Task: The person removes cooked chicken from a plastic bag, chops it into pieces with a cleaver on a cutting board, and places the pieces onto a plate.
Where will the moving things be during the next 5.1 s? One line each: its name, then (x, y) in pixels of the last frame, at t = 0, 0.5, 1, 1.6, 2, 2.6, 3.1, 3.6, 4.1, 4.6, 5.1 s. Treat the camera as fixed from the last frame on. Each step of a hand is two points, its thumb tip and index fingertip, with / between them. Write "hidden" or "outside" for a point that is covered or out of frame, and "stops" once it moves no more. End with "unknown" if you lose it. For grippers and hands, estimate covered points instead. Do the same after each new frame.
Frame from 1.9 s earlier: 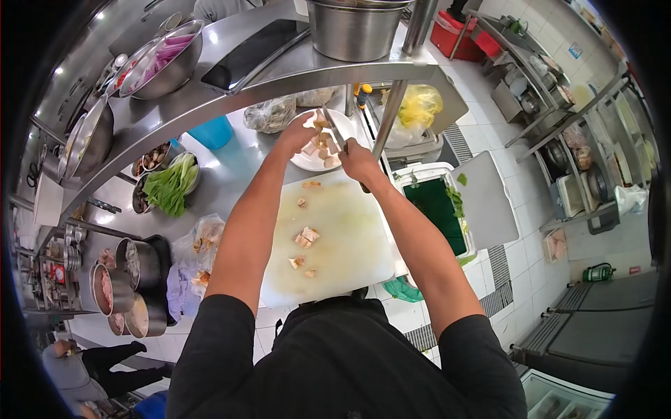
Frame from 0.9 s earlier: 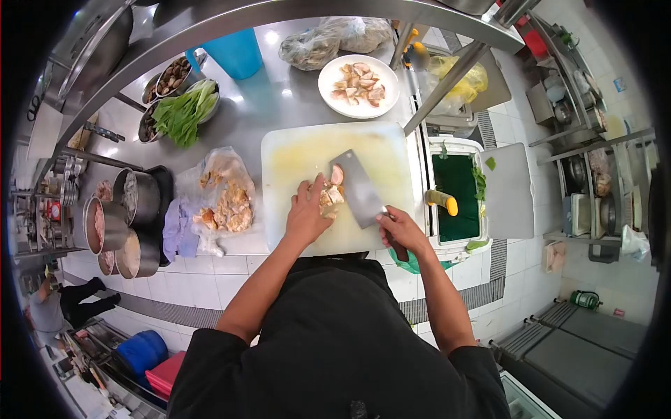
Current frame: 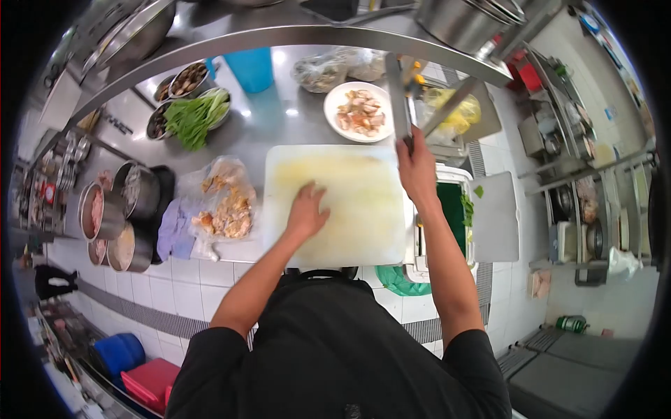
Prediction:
steel cleaver: (399, 105) (361, 196) (364, 194) (368, 194) (369, 194) (371, 194) (367, 194) (363, 197) (331, 187) (326, 190) (320, 193)
browned chicken chunk: hidden hidden (238, 170) (208, 190) (219, 195) (225, 191) hidden hidden hidden hidden hidden
browned chicken piece: hidden hidden hidden hidden hidden hidden (213, 183) (326, 209) (323, 210) stops
left hand: (326, 212)/(325, 190) (220, 198)/(219, 194) (243, 176)/(241, 154) (199, 191)/(196, 180) (220, 208)/(213, 182) (216, 196)/(212, 187) (219, 188)/(210, 171) (321, 213)/(324, 194) (315, 214)/(313, 204) (315, 216)/(314, 209) (314, 217)/(314, 211)
right hand: (400, 142)/(408, 129) (368, 223)/(371, 214) (370, 222)/(374, 214) (373, 221)/(376, 217) (373, 222)/(376, 218) (375, 223)/(378, 219) (373, 223)/(378, 217) (371, 226)/(381, 227) (345, 219)/(354, 219) (342, 216)/(350, 214) (337, 223)/(345, 221)

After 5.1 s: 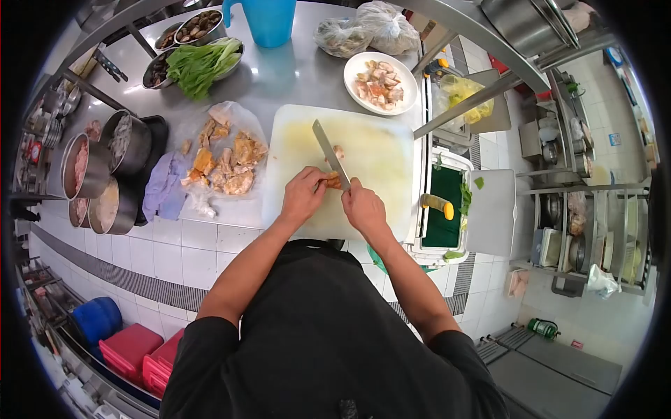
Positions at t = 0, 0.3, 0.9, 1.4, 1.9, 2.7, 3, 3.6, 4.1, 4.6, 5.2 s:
steel cleaver: (332, 159) (341, 148) (329, 156) (354, 117) (333, 155) (328, 146) (317, 166) (391, 170) (385, 194) (364, 192) (368, 190)
left hand: (323, 184)/(324, 178) (322, 183)/(322, 178) (320, 186)/(321, 182) (322, 181)/(321, 179) (321, 188)/(322, 181) (313, 195)/(311, 190) (315, 197)/(314, 193) (330, 118)/(329, 108) (333, 96)/(333, 89) (342, 100)/(337, 94) (330, 92)/(324, 87)
right hand: (347, 192)/(355, 191) (354, 182)/(362, 182) (346, 186)/(354, 185) (358, 175)/(367, 175) (346, 188)/(354, 188) (342, 187)/(353, 188) (332, 196)/(339, 192) (390, 200)/(393, 205) (392, 234)/(400, 218) (378, 231)/(384, 211) (381, 234)/(387, 212)

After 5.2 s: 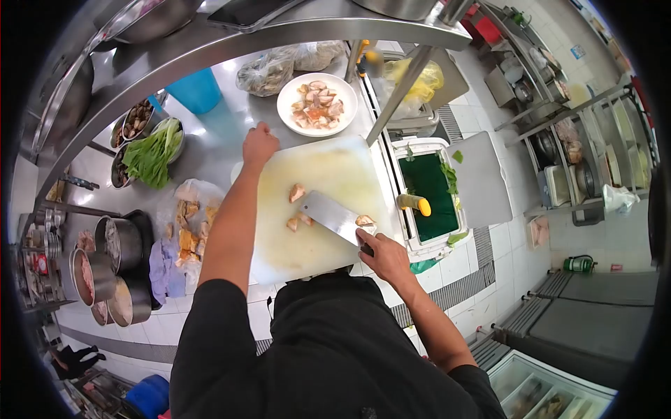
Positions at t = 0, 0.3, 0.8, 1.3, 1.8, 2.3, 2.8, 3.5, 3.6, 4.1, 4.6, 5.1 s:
steel cleaver: (335, 218) (339, 219) (365, 225) (325, 222) (338, 119) (323, 168) (332, 208) (311, 201) (306, 202) (307, 174) (293, 206) (302, 214)
browned chicken piece: (299, 215) (299, 215) (304, 210) (309, 205) (310, 105) stops
golden-skinned chicken piece: (188, 240) (188, 240) (188, 240) (188, 240) (188, 240) (188, 240) (179, 227) (302, 229) (301, 228) (302, 226) (300, 228) (300, 232)
left hand: (272, 135)/(266, 132) (330, 194)/(331, 185) (298, 199)/(299, 184) (303, 221)/(297, 184) (300, 137)/(290, 115) (281, 261)/(279, 249) (184, 238)/(176, 229) (299, 242)/(286, 220) (300, 239)/(289, 220) (297, 238)/(289, 226) (297, 236)/(290, 224) (301, 177)/(305, 164)
right hand: (363, 254)/(361, 232) (362, 247)/(355, 230) (381, 252)/(382, 253) (343, 239)/(344, 243) (343, 137)/(348, 133) (340, 192)/(341, 191) (348, 234)/(346, 230) (331, 234)/(337, 230) (327, 236)/(333, 230) (323, 226)/(326, 214) (319, 232)/(326, 229) (322, 234)/(328, 232)

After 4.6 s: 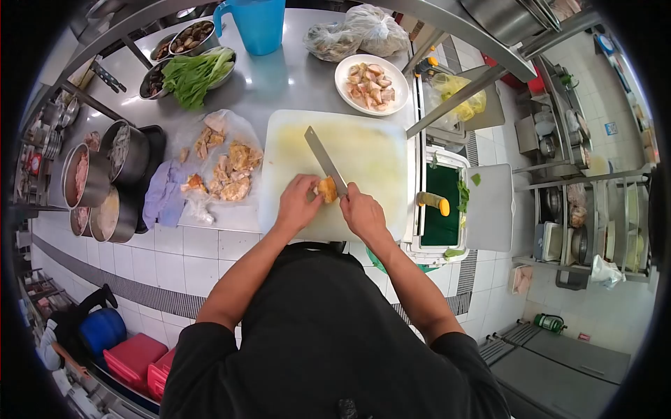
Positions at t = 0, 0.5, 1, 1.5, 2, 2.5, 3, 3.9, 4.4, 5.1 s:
steel cleaver: (327, 164) (332, 176) (345, 161) (320, 171) (338, 147) (364, 132) (336, 154) (329, 166) (388, 111) (359, 151)
golden-skinned chicken piece: (326, 189) (324, 192) (324, 191) (321, 194) (321, 203) (327, 197) (324, 199) (330, 193) (328, 192) (327, 183)
left hand: (321, 194)/(318, 181) (345, 140)/(354, 129) (319, 200)/(318, 187) (320, 200)/(316, 189) (317, 216)/(313, 206) (319, 205)/(318, 200) (322, 204)/(318, 199) (327, 201)/(325, 191) (321, 198)/(320, 187) (323, 191)/(323, 175)
right hand: (344, 197)/(351, 197) (345, 200)/(351, 201) (357, 196)/(364, 195) (337, 204)/(345, 202) (354, 189)/(361, 185) (361, 188)/(368, 183) (348, 189)/(355, 186) (344, 192)/(349, 190) (378, 164)/(386, 163) (366, 185)/(373, 189)

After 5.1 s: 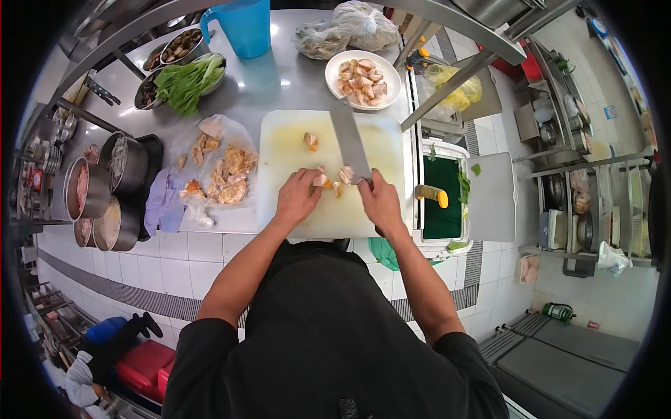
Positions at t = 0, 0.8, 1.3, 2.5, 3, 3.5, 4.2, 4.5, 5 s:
steel cleaver: (351, 147) (298, 160) (388, 165) (315, 158) (387, 179) (340, 169) (393, 66) (381, 92) (360, 171)
golden-skinned chicken piece: (321, 181) (324, 174) (324, 174) (315, 181) (340, 178) (328, 155) (361, 79) stops
left hand: (319, 189)/(317, 173) (306, 198)/(303, 195) (259, 158)/(256, 150) (316, 187)/(306, 170) (324, 154)/(318, 135) (345, 165)/(330, 139) (324, 151)/(321, 140) (297, 194)/(298, 184) (203, 137)/(196, 130)
right hand: (361, 181)/(368, 184) (320, 188)/(327, 184) (390, 192)/(389, 194) (334, 187)/(342, 186) (393, 200)/(392, 206) (342, 197)/(343, 202) (394, 87)/(399, 85) (383, 123)/(384, 125) (366, 201)/(366, 200)

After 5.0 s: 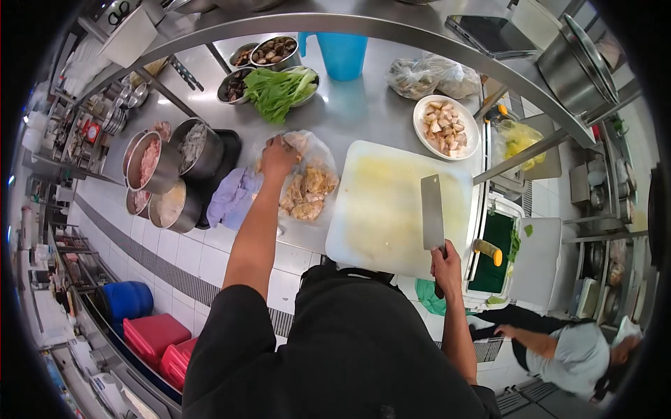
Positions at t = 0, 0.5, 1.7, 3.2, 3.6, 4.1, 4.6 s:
steel cleaver: (433, 218) (438, 231) (423, 191) (388, 205) (424, 172) (396, 196) (428, 196)
cooked chicken piece: (291, 142) (269, 151) (398, 225) (390, 229) (389, 229) (392, 222) (392, 224)
left hand: (288, 149)/(281, 139) (278, 145)/(264, 140) (389, 231)/(389, 220) (384, 235)/(384, 231) (377, 234)/(377, 230) (378, 233)/(378, 228) (382, 232)/(379, 219)
right hand: (433, 247)/(432, 246) (437, 262)/(436, 259) (422, 231)/(427, 229) (400, 237)/(406, 234) (422, 222)/(427, 219) (403, 231)/(409, 232) (423, 228)/(422, 232)

